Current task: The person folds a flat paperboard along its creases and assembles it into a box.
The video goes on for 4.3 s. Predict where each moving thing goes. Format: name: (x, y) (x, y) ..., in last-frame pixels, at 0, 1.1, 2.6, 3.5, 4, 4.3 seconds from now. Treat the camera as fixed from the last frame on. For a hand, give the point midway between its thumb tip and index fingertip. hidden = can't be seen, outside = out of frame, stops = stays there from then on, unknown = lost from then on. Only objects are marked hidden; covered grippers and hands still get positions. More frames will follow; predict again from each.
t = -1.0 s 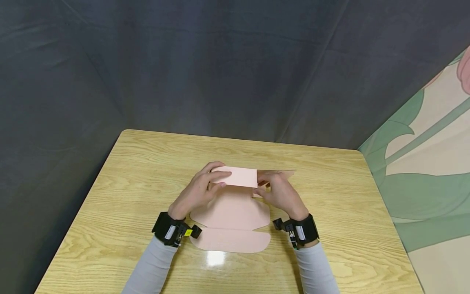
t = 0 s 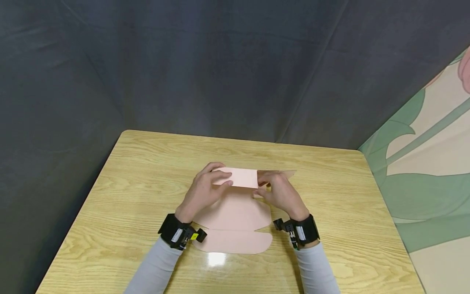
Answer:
right hand: (260, 191) (268, 192) (263, 180) (262, 181) (267, 177) (267, 179)

